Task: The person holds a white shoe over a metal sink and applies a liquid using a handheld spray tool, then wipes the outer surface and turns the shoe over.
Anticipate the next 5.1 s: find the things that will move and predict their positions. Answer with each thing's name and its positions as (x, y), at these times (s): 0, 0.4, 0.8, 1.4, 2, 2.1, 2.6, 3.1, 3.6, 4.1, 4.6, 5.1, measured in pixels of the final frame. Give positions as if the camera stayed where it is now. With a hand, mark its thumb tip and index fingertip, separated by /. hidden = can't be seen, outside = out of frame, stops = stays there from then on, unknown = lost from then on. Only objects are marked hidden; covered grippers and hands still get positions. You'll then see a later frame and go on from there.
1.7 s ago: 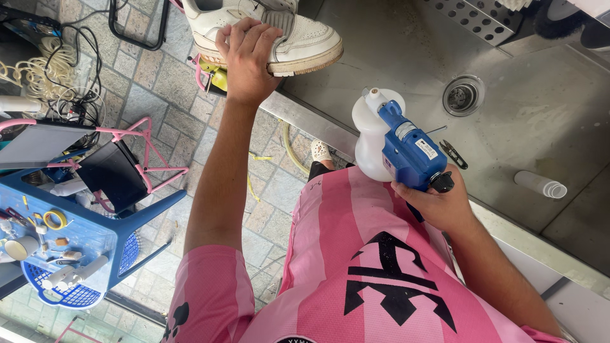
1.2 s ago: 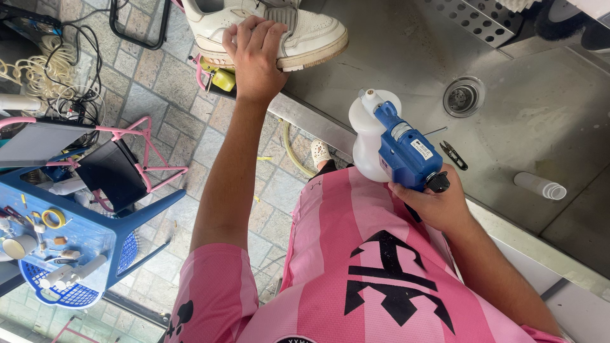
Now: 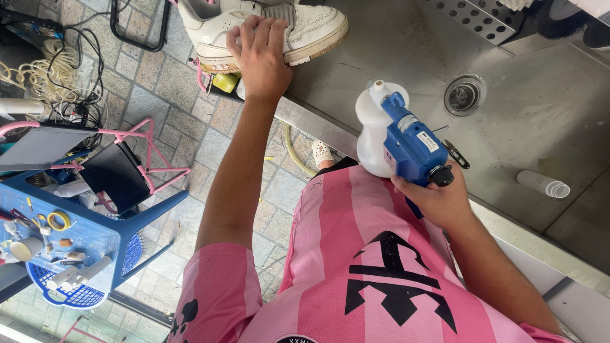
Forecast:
white sneaker: (264, 30) (264, 30) (265, 29) (274, 32) (278, 40) (280, 49) stops
blue spray gun with white bottle: (401, 137) (407, 134) (396, 137) (397, 138) (406, 135) (405, 137) (407, 129) (400, 133) (393, 139) (392, 146) (400, 148) (389, 148)
left hand: (274, 50)/(282, 23) (277, 51)/(283, 23) (276, 49)/(283, 22) (296, 63)/(293, 17) (294, 65)/(293, 16) (298, 70)/(297, 19) (302, 78)/(285, 29) (301, 76)/(285, 31) (301, 75)/(285, 32) (298, 85)/(288, 24) (305, 83)/(294, 30) (300, 84)/(289, 33)

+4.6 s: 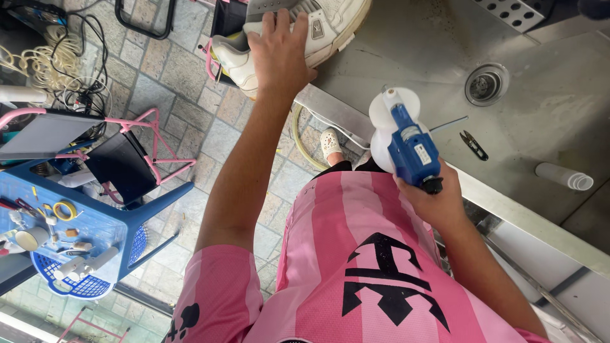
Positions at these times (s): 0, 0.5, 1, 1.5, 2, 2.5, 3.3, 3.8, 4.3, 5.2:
left hand: (309, 72)/(299, 15) (304, 73)/(294, 19) (301, 71)/(292, 18) (305, 70)/(297, 18) (302, 64)/(296, 22) (303, 63)/(297, 20) (304, 61)/(300, 19) (308, 66)/(300, 22) (307, 57)/(276, 24) (317, 44)/(287, 33)
right hand: (396, 179)/(403, 163) (391, 177)/(396, 162) (397, 173)/(400, 172) (401, 177)/(401, 164) (399, 175)/(405, 172) (397, 182)/(399, 177) (392, 181)/(396, 176) (393, 181)/(397, 178) (392, 183)/(398, 179) (391, 185)/(395, 183)

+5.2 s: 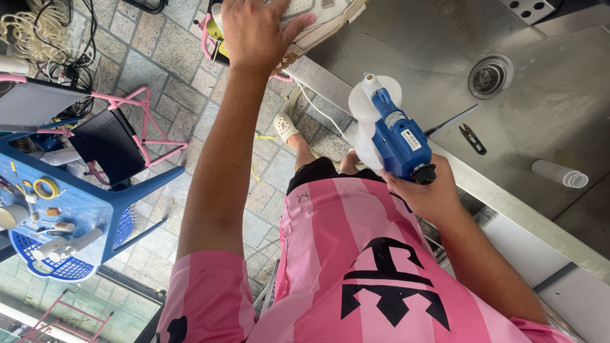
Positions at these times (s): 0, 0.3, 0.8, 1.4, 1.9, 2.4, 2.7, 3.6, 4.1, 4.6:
white sneaker: (294, 17) (295, 18) (296, 18) (299, 20) (303, 20) (308, 20) (310, 19) (318, 20) stops
blue spray gun with white bottle: (391, 131) (395, 129) (389, 132) (372, 134) (367, 138) (382, 137) (385, 138) (369, 146) (373, 140) (378, 135)
left hand: (314, 22)/(282, 8) (315, 22)/(283, 10) (317, 22)/(284, 9) (319, 26)/(288, 6) (317, 16)/(293, 16) (291, 29)/(279, 4) (286, 36)/(263, 19) (307, 23)/(279, 33) (308, 25)/(281, 34) (311, 27)/(283, 35)
right hand: (385, 176)/(389, 174) (387, 172)/(390, 166) (383, 175)/(388, 175) (370, 179)/(375, 173) (367, 181)/(370, 173) (380, 180)/(386, 174) (382, 181)/(388, 177) (370, 188)/(374, 177) (371, 184)/(375, 175) (376, 179)/(382, 173)

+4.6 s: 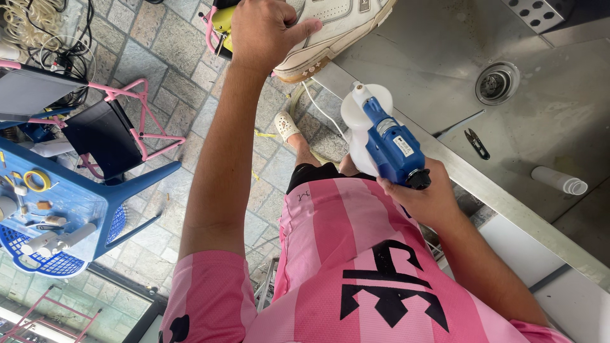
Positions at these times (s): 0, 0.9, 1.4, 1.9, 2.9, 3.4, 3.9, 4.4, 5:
white sneaker: (330, 21) (337, 18) (312, 9) (319, 21) (309, 21) (309, 24) (312, 24) stops
blue spray gun with white bottle: (385, 138) (398, 140) (400, 141) (406, 141) (402, 125) (393, 128) (385, 136) (397, 126) (401, 124)
left hand: (320, 25)/(291, 32) (313, 36)/(288, 31) (325, 23)/(294, 31) (312, 29)/(296, 29) (296, 29)/(294, 36) (298, 28)/(296, 35) (300, 28)/(299, 34) (303, 27)/(302, 34) (305, 25)/(301, 33)
right hand: (381, 182)/(387, 177) (393, 185)/(396, 181) (396, 187)/(397, 181) (398, 186)/(403, 173) (394, 174)/(397, 163) (389, 178)/(391, 166) (384, 182)/(386, 174) (390, 174)/(393, 161) (394, 172)/(396, 161)

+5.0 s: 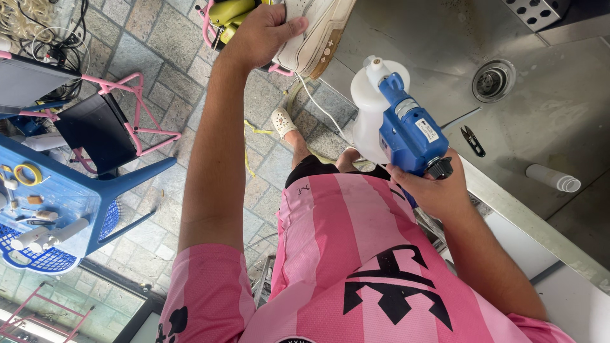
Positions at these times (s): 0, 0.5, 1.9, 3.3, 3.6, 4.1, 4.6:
white sneaker: (315, 23) (319, 23) (326, 27) (330, 28) stops
blue spray gun with white bottle: (400, 122) (396, 125) (393, 127) (379, 135) (377, 135) (373, 138) (370, 140)
left hand: (305, 23)/(301, 31) (307, 25)/(303, 32) (317, 25)/(309, 35) (321, 25)/(309, 36) stops
right hand: (393, 170)/(395, 159) (390, 173)/(392, 161) (388, 176)/(390, 166) (381, 181)/(382, 172) (379, 181)/(382, 174) (372, 184)/(378, 171) (371, 184)/(376, 170)

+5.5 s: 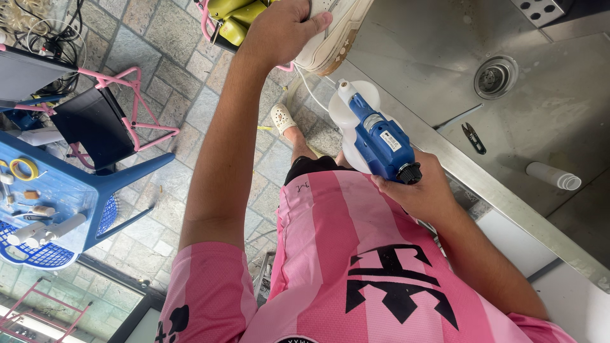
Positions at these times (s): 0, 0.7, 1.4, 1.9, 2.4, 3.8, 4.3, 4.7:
white sneaker: (335, 22) (329, 9) (311, 3) (307, 1) (309, 4) outside outside outside
blue spray gun with white bottle: (374, 134) (389, 145) (388, 145) (363, 151) (359, 151) (371, 155) (367, 152) (367, 149)
left hand: (328, 17)/(311, 32) (320, 37)/(300, 24) (313, 32)/(306, 33) (309, 29)/(307, 32) (311, 27)/(309, 40) outside/(299, 6) outside outside
right hand: (373, 180)/(378, 165) (386, 185)/(390, 172) (386, 189)/(390, 177) (357, 195)/(362, 184) (352, 194)/(357, 185) (354, 200)/(360, 185) (354, 197)/(356, 188) (352, 196)/(356, 182)

